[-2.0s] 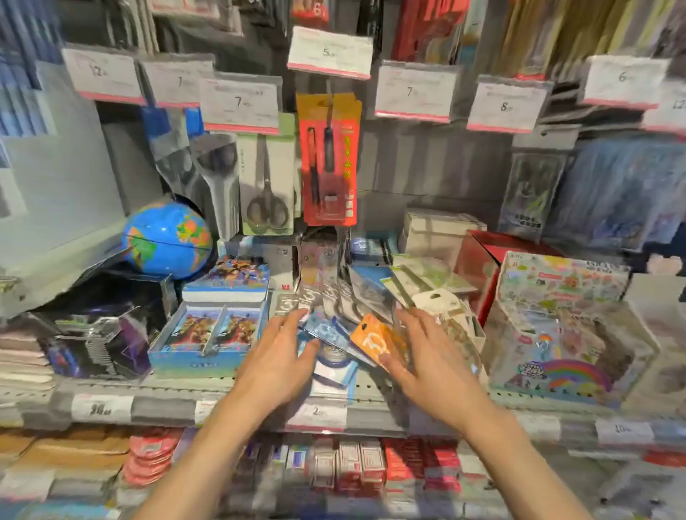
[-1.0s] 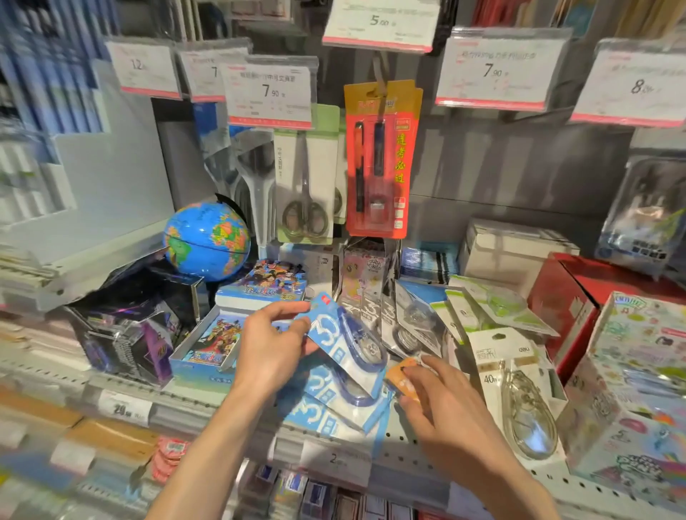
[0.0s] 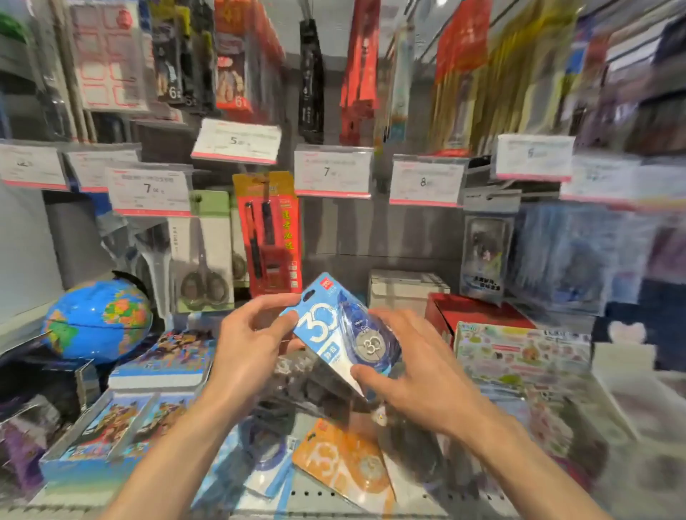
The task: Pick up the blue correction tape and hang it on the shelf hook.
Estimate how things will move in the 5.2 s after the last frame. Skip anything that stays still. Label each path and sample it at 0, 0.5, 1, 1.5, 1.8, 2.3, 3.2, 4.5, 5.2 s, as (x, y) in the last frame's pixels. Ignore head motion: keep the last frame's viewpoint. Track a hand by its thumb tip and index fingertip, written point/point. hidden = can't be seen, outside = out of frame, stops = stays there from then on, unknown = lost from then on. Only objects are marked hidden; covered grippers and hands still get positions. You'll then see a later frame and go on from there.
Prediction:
blue correction tape pack: (345, 335) (527, 304) (570, 262) (544, 235) (532, 233) (522, 240) (457, 234) (447, 234) (447, 234)
blue correction tape pack: (268, 450) (268, 450) (268, 450) (268, 450) (268, 450) (268, 450) (268, 450) (268, 450) (240, 444)
left hand: (295, 315)/(302, 304) (467, 279)/(477, 273) (498, 179)/(509, 136) (504, 149)/(500, 139) (505, 153)/(501, 141) (474, 236)/(469, 232) (441, 243)/(435, 231) (257, 425)/(247, 386) (198, 425)/(213, 394)
right hand: (356, 372)/(363, 313) (538, 346)/(553, 292) (561, 303)/(619, 251) (544, 277)/(585, 226) (535, 272)/(573, 221) (526, 271)/(556, 226) (484, 261)/(483, 235) (388, 397)/(386, 371) (240, 460)/(253, 413)

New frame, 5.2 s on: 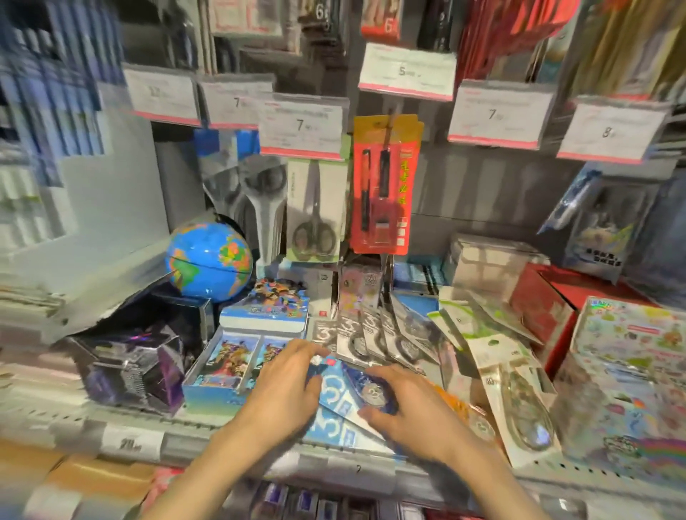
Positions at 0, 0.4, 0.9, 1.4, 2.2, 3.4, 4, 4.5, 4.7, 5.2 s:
blue correction tape pack: (354, 391) (353, 354) (386, 325) (603, 295) outside outside (670, 205) (605, 198) (601, 198) (589, 194)
left hand: (319, 370)/(328, 342) (316, 338)/(308, 313) (349, 316)/(349, 291) (548, 283)/(541, 251) outside outside (645, 219)/(642, 214) (565, 213)/(575, 202) (563, 211)/(570, 201) (552, 245)/(544, 218)
right hand: (360, 406)/(363, 364) (364, 369)/(372, 327) (393, 354)/(405, 298) (620, 336)/(629, 270) outside outside outside (632, 218)/(645, 195) (628, 222)/(642, 198) (633, 256)/(642, 220)

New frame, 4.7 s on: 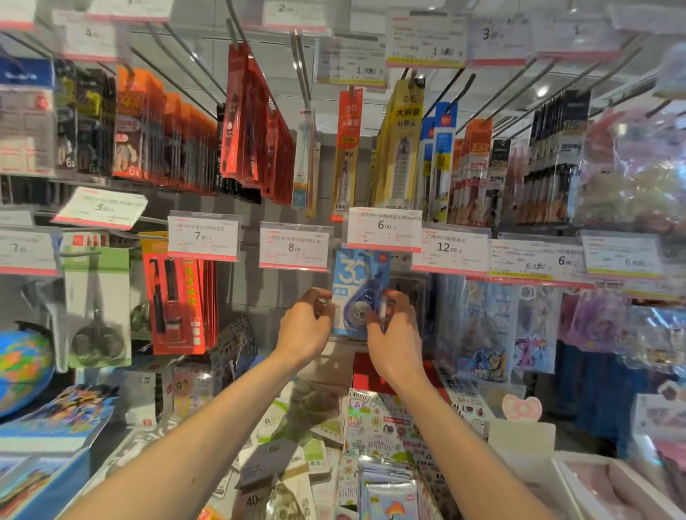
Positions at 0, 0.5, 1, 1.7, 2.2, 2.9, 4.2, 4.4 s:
blue correction tape pack: outside outside outside outside (133, 446) (339, 364) (406, 301) (396, 297)
left hand: (328, 306)/(333, 297) (290, 341)/(294, 315) (110, 466)/(129, 428) (18, 507)/(50, 473) (38, 434)/(57, 405) (287, 354)/(294, 326) (343, 223)/(349, 213) (339, 227)/(347, 215)
right hand: (372, 315)/(385, 293) (351, 348)/(374, 314) (203, 462)/(229, 407) outside/(107, 510) (65, 479)/(110, 414) (327, 410)/(352, 350) (405, 346)/(439, 286) (395, 339)/(429, 282)

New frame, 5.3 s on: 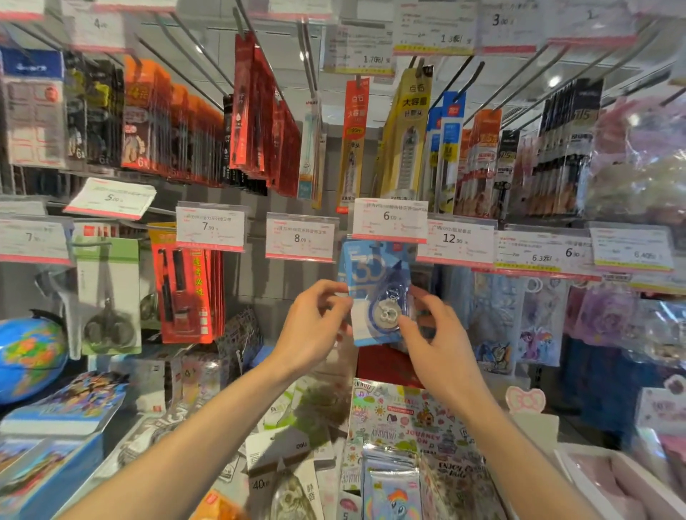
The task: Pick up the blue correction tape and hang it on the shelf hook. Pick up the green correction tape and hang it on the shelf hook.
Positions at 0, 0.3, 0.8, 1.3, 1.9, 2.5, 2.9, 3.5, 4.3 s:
blue correction tape pack: (377, 293) (370, 286) (364, 284) stops
green correction tape pack: hidden hidden hidden (306, 401) (306, 401) (295, 387) (303, 369) (287, 356) (254, 353)
left hand: (347, 297)/(349, 292) (346, 287)/(346, 286) (315, 324)/(315, 312) (252, 472)/(247, 453) (254, 473)/(252, 472) (286, 369)/(288, 386) (276, 382)/(281, 377) (247, 382)/(253, 363) (213, 357)/(216, 355)
right hand: (404, 314)/(407, 283) (387, 310)/(396, 283) (382, 337)/(396, 305) (303, 450)/(300, 443) (314, 441)/(311, 426) (318, 427)/(298, 387) (305, 422)/(288, 394) (284, 366)/(312, 321) (255, 364)/(278, 318)

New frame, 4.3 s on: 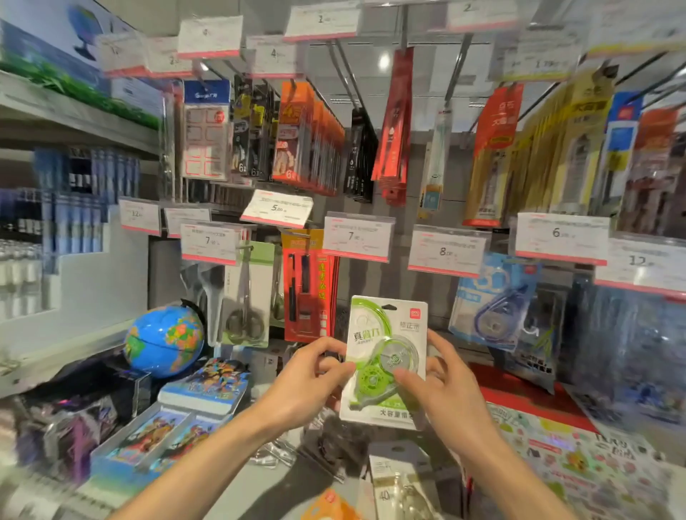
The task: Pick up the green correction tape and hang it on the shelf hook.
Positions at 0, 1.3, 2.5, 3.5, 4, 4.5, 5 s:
green correction tape pack: (384, 362) (322, 295) (327, 287) (292, 278) stops
green correction tape pack: (402, 428) (402, 428) (402, 428) (402, 428) (384, 420) (371, 374) (368, 368)
left hand: (353, 363)/(354, 360) (296, 248)/(314, 221) (313, 235)/(318, 224) (333, 318)/(331, 290) (371, 411)/(366, 401) (356, 381)/(350, 372) (344, 373)/(347, 365)
right hand: (396, 375)/(413, 330) (374, 315)/(404, 278) (376, 300)/(401, 274) (384, 313)/(408, 297) (386, 434)/(410, 430) (383, 392)/(392, 382) (361, 390)/(393, 347)

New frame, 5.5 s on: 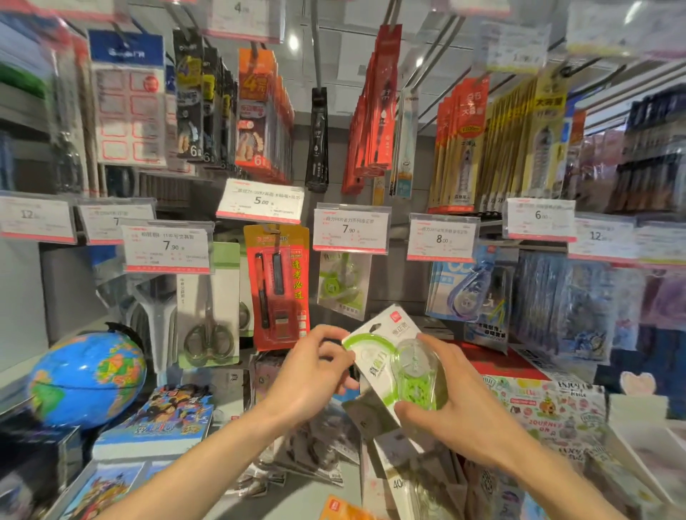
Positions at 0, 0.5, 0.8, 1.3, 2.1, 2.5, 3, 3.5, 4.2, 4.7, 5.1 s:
green correction tape pack: (399, 370) (390, 306) (392, 299) (359, 282) (354, 296) (345, 291) (341, 284) stops
green correction tape pack: (373, 418) (373, 418) (373, 418) (373, 418) (373, 418) (373, 418) (373, 418) (370, 412) (354, 372) (321, 372) (355, 411)
white 7.90 price tag: (350, 229) (350, 229) (359, 221) (357, 211) (353, 229) stops
left hand: (349, 350)/(347, 336) (297, 246)/(313, 224) (315, 234)/(322, 220) (315, 211)/(320, 203) (295, 320)/(306, 302) (326, 298)/(319, 267) (320, 312)/(314, 280) (345, 412)/(352, 396) (338, 390)/(335, 376) (299, 374)/(304, 373) (318, 399)/(322, 395)
right hand: (396, 407)/(418, 328) (372, 322)/(420, 274) (375, 320)/(421, 265) (342, 309)/(394, 256) (364, 290)/(381, 257) (364, 293)/(371, 261) (369, 303)/(381, 273) (372, 429)/(396, 416) (365, 392)/(376, 376) (329, 374)/(340, 362) (353, 403)/(366, 354)

